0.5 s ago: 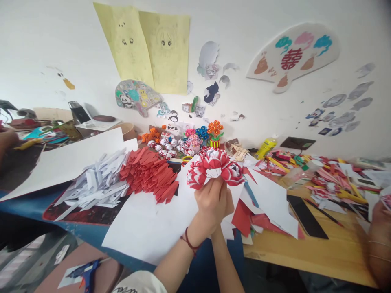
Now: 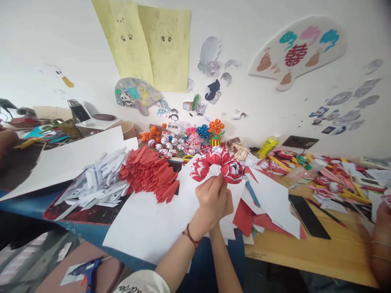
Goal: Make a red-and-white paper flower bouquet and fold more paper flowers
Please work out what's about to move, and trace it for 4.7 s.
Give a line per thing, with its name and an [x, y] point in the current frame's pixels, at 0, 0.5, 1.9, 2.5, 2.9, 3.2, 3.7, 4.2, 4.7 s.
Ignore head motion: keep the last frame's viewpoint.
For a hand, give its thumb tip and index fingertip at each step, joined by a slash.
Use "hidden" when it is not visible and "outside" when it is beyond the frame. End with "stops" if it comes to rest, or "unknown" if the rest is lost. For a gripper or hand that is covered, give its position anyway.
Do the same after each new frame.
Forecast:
red-and-white paper flower bouquet: [217, 166] [220, 159] [237, 117] [233, 133] [234, 128] [228, 119] [217, 118] stops
left hand: [222, 183]/[227, 180] [217, 185]/[216, 182] [215, 130]/[217, 126] [213, 139]/[221, 133] [217, 138]/[218, 140] [215, 135]/[214, 137] [213, 131]/[210, 139] [211, 131]/[209, 134] [210, 132]/[209, 135]

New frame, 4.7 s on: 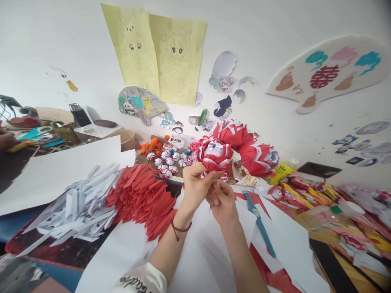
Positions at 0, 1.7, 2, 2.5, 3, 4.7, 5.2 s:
red-and-white paper flower bouquet: [235, 150] [243, 167] [241, 157] [226, 155] [228, 158] [241, 175] [252, 191]
left hand: [223, 170]/[220, 172] [225, 174]/[220, 183] [229, 171]/[227, 178] [217, 172]/[214, 182] [220, 167]/[221, 169] [229, 180]/[218, 184] [238, 190]/[235, 191]
right hand: [216, 183]/[214, 194] [223, 182]/[222, 192] [222, 179]/[219, 188] [220, 182]/[215, 192] [218, 182]/[215, 197] unknown

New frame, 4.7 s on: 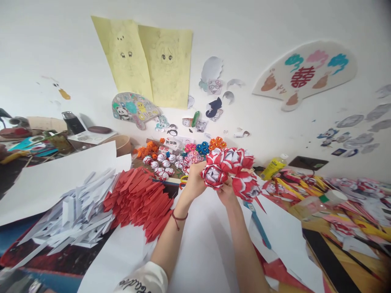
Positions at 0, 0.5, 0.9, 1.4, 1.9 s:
red-and-white paper flower bouquet: [231, 171] [241, 184] [234, 171] [227, 160] [230, 156]
left hand: [220, 176]/[210, 180] [228, 185]/[227, 186] [224, 174]/[223, 178] [216, 174]/[216, 177] [211, 171]/[211, 178]

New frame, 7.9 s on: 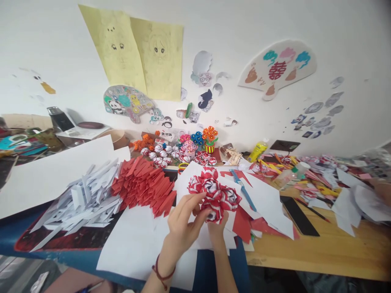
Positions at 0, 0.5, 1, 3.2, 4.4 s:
red-and-white paper flower bouquet: [212, 195] [201, 197] [204, 197] [231, 196] [203, 182]
left hand: [206, 209]/[205, 194] [197, 191]/[192, 178] [204, 195]/[204, 183] [215, 202]/[221, 205] [198, 189]/[202, 199]

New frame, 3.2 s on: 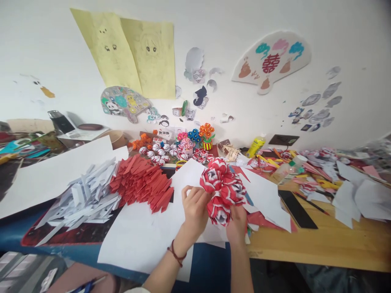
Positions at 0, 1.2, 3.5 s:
red-and-white paper flower bouquet: [222, 190] [197, 177] [226, 190]
left hand: [206, 195]/[212, 199] [192, 184]/[196, 194] [219, 204]/[218, 208]
right hand: [230, 200]/[233, 191] [190, 195]/[223, 168] [203, 163]/[202, 161]

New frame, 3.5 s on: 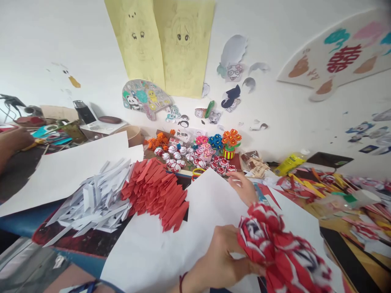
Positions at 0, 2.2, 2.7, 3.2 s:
red-and-white paper flower bouquet: [281, 248] [244, 213] [285, 245] [285, 199]
left hand: [275, 276]/[267, 274] [241, 234]/[240, 237] [263, 251]/[260, 255] [266, 222]/[263, 223]
right hand: [230, 181]/[227, 176] [238, 249]/[235, 228] unknown

